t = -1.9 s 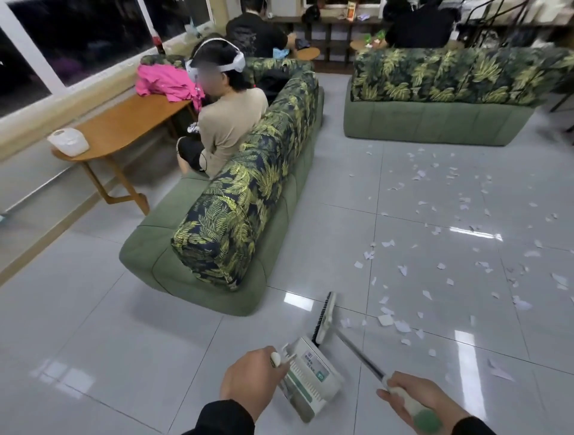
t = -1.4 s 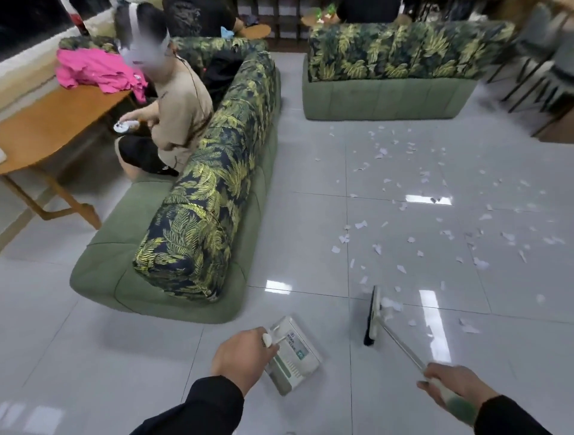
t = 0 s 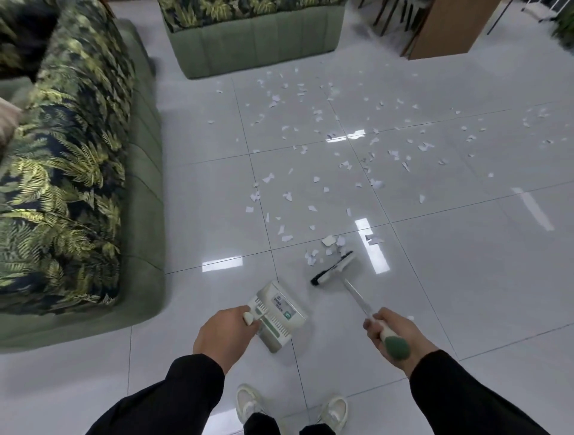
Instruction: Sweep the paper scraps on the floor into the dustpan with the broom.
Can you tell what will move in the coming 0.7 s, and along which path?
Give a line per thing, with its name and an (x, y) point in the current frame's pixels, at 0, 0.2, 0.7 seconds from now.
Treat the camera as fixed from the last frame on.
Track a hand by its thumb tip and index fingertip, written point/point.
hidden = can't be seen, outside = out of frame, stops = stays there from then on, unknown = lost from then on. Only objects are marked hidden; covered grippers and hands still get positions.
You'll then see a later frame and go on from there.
broom with green-tipped handle: (357, 296) (391, 292) (488, 351)
white and green long-handled dustpan: (276, 316) (301, 323) (341, 324)
left hand: (252, 318)/(243, 333) (278, 320)/(271, 335) (313, 310)/(309, 325)
right hand: (371, 318)/(370, 318) (411, 327)/(406, 328) (493, 377)/(489, 374)

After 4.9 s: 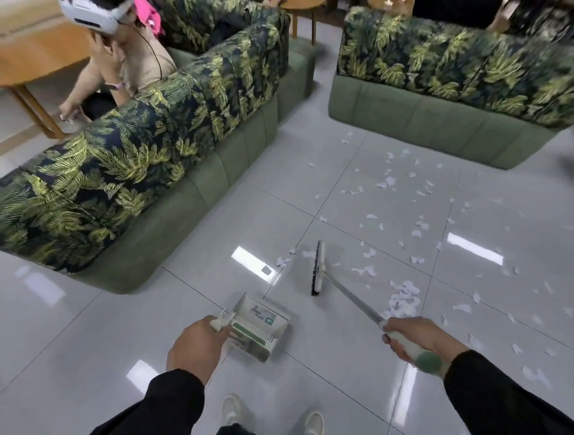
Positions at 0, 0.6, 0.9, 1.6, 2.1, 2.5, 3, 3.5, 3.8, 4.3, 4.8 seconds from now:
broom with green-tipped handle: (357, 301) (269, 249) (322, 241) (384, 203) (348, 162) (345, 166) (380, 167) (329, 107) (316, 98) (355, 117) (365, 102)
white and green long-handled dustpan: (257, 327) (212, 263) (230, 243) (312, 186) (312, 162) (302, 143) (305, 133) (291, 114) (289, 94) (302, 90) (313, 81)
left hand: (226, 321)/(221, 340) (192, 255)/(187, 263) (216, 231)/(213, 236) (298, 171)/(292, 176) (293, 150)/(287, 154) (287, 134)/(280, 138) (295, 123)/(290, 127) (280, 105)/(275, 110) (280, 88)/(272, 93) (296, 83)/(291, 88) (306, 71)/(300, 77)
right hand: (383, 329)/(383, 332) (285, 267)/(285, 270) (338, 258)/(339, 262) (399, 222)/(397, 226) (356, 174)/(354, 179) (354, 178)/(352, 185) (383, 176)/(385, 180) (335, 118)/(334, 121) (322, 106)/(321, 109) (363, 125)/(362, 130) (366, 107)/(362, 114)

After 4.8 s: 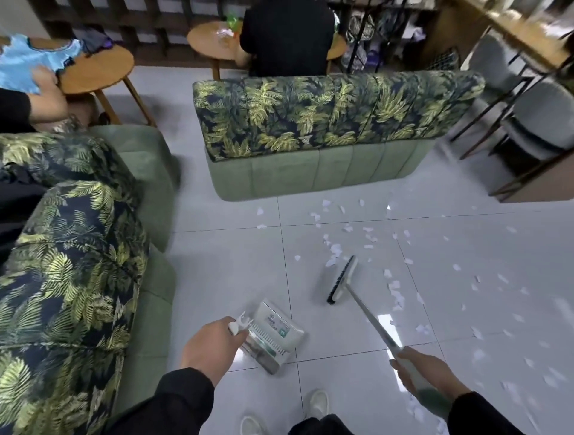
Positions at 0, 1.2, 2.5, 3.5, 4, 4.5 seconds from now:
broom with green-tipped handle: (377, 325) (305, 184) (326, 221) (390, 184) (351, 163) (403, 200)
white and green long-handled dustpan: (272, 336) (259, 193) (255, 197) (344, 201) (324, 162) (341, 165)
white paper scraps: (396, 294) (396, 294) (396, 294) (396, 294) (396, 294) (412, 206)
left hand: (247, 324)/(237, 332) (243, 190)/(236, 200) (242, 191)/(237, 197) (325, 189)/(319, 198) (308, 157)/(300, 161) (334, 158)/(327, 162)
right hand: (397, 353)/(393, 360) (319, 195)/(319, 199) (340, 236)/(339, 242) (403, 198)/(403, 201) (358, 175)/(358, 175) (412, 211)/(409, 218)

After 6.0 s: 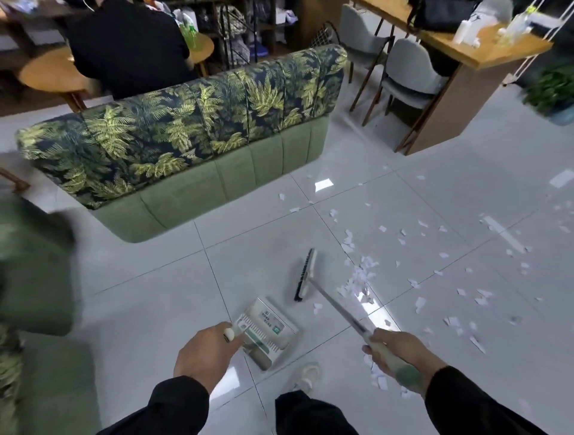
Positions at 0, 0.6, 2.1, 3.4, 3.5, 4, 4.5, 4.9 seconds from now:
broom with green-tipped handle: (343, 312) (428, 339) (366, 205) (347, 157) (354, 163) (351, 142) (319, 105) (345, 117)
white and green long-handled dustpan: (265, 333) (348, 373) (329, 223) (296, 132) (298, 135) (299, 128) (295, 106) (318, 95)
white paper scraps: (361, 283) (361, 283) (361, 283) (372, 157) (372, 161) (392, 253) stops
left hand: (243, 327)/(231, 347) (323, 360)/(313, 376) (308, 219)/(304, 229) (289, 122)/(283, 128) (292, 121)/(287, 124) (293, 115)/(289, 118) (285, 96)/(279, 101) (309, 87)/(301, 93)
right hand: (371, 341)/(368, 345) (471, 368)/(469, 377) (386, 219)/(383, 224) (354, 167)/(351, 173) (360, 173)/(357, 180) (355, 150)/(352, 158) (325, 116)/(322, 120) (352, 126)/(350, 132)

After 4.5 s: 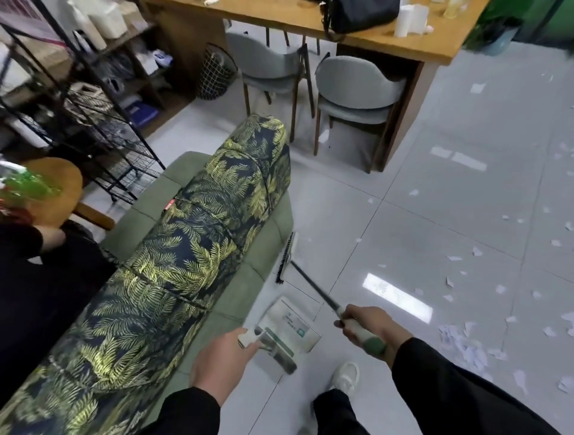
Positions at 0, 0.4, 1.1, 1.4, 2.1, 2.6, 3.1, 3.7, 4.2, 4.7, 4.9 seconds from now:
broom with green-tipped handle: (317, 289) (352, 258) (514, 290) (502, 260) (409, 145) (452, 133) (514, 150) (519, 181) outside outside outside
white and green long-handled dustpan: (286, 334) (308, 277) (382, 235) (386, 214) (382, 150) (409, 115) (445, 110) (484, 133) (505, 178) (571, 221) outside
white paper scraps: (464, 345) (464, 345) (464, 345) (464, 345) (464, 345) (464, 345) (464, 345) (464, 345) (485, 354) (484, 364) (484, 364)
left hand: (259, 333)/(250, 332) (287, 275)/(277, 287) (366, 217)/(355, 223) (372, 194)/(358, 204) (362, 139)/(354, 146) (392, 107)/(385, 112) (434, 101)/(425, 103) (476, 120)/(463, 121) (501, 159)/(484, 160) outside/(556, 193) outside
right hand: (344, 316)/(340, 321) (380, 282)/(378, 289) (538, 329)/(532, 335) (527, 296)/(513, 305) (419, 161)/(415, 164) (464, 146)/(460, 151) (519, 161)/(511, 166) (514, 197)/(507, 203) (561, 284)/(547, 286) outside outside

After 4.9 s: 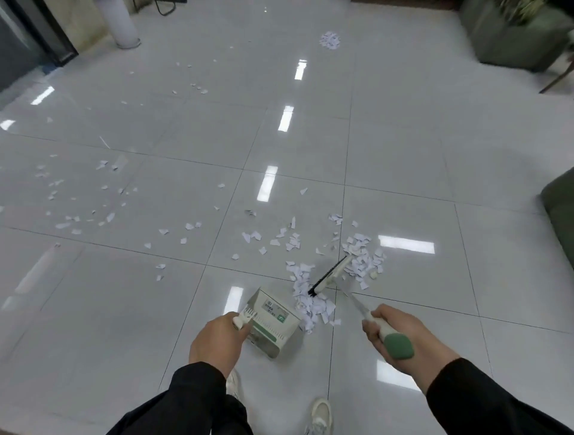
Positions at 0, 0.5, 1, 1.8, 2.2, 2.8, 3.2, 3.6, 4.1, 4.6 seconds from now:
broom with green-tipped handle: (359, 305) (317, 312) (275, 253) (371, 259) (391, 236) (399, 209) (383, 209) (322, 193) (350, 167) (355, 161)
white and green long-handled dustpan: (269, 323) (237, 283) (213, 259) (277, 231) (323, 215) (340, 203) (328, 186) (280, 174) (277, 158) (302, 149)
white paper scraps: (312, 298) (312, 298) (264, 233) (304, 197) (342, 205) (330, 197) (330, 197) (309, 200) (313, 195) (313, 195)
left hand: (249, 319)/(243, 332) (221, 269)/(216, 276) (195, 250)/(188, 259) (259, 216)/(252, 222) (303, 203)/(295, 210) (324, 191)/(318, 198) (312, 177)/(304, 184) (270, 167)/(262, 172) (267, 151)/(263, 157) (286, 145)/(281, 154)
right hand: (371, 315)/(368, 315) (319, 323)/(321, 319) (278, 261)/(282, 260) (373, 279)/(370, 283) (386, 252)/(386, 250) (413, 232)/(409, 232) (385, 224)/(385, 222) (326, 203)/(326, 203) (364, 178)/(363, 184) (355, 175)/(358, 171)

